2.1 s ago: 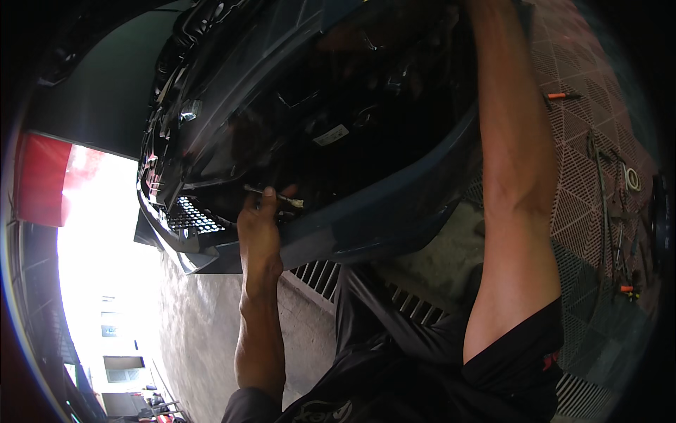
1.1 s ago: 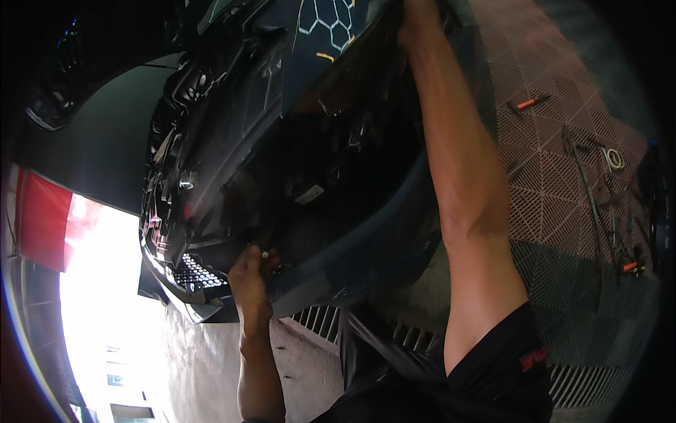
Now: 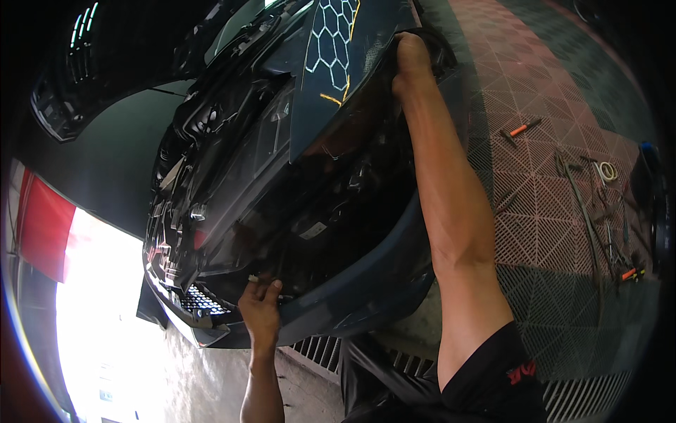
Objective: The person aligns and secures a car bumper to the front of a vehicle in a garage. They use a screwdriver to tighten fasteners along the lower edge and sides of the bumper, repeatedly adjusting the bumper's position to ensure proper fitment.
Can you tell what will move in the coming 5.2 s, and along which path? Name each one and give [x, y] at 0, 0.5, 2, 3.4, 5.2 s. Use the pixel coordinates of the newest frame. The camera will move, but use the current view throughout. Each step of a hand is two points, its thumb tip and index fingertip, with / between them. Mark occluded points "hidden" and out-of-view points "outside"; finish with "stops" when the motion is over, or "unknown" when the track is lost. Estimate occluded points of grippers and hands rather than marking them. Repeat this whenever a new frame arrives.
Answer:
metal T-handle socket wrench: [268, 280] [277, 286] [272, 288] [255, 277] [275, 287]
left hand: [277, 283]/[273, 277] [274, 285]/[277, 278] [273, 279]/[266, 273] [246, 276]/[261, 266] [272, 287]/[251, 277]
right hand: [394, 36]/[377, 29] [392, 29]/[373, 24] [397, 16]/[379, 12] [345, 70]/[353, 46] [407, 25]/[385, 24]

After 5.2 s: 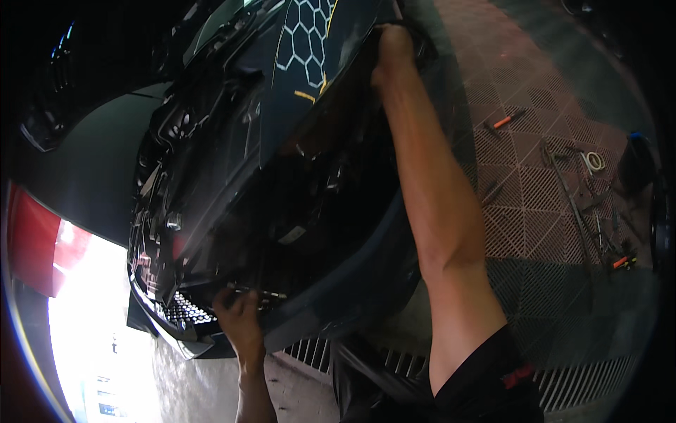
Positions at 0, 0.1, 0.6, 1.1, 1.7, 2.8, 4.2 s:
metal T-handle socket wrench: [257, 291] [257, 287] [258, 284] [257, 275] [265, 276] [263, 283] [260, 282]
left hand: [254, 291]/[232, 283] [249, 290]/[238, 285] [261, 284]/[250, 276] [263, 290]/[256, 277] [267, 291]/[261, 279] [265, 285]/[259, 278] [268, 281]/[243, 279]
right hand: [382, 15]/[359, 15] [387, 25]/[365, 20] [374, 26]/[356, 22] [385, 31]/[364, 26] [381, 27]/[363, 23] [383, 25]/[364, 21] [383, 21]/[365, 17]

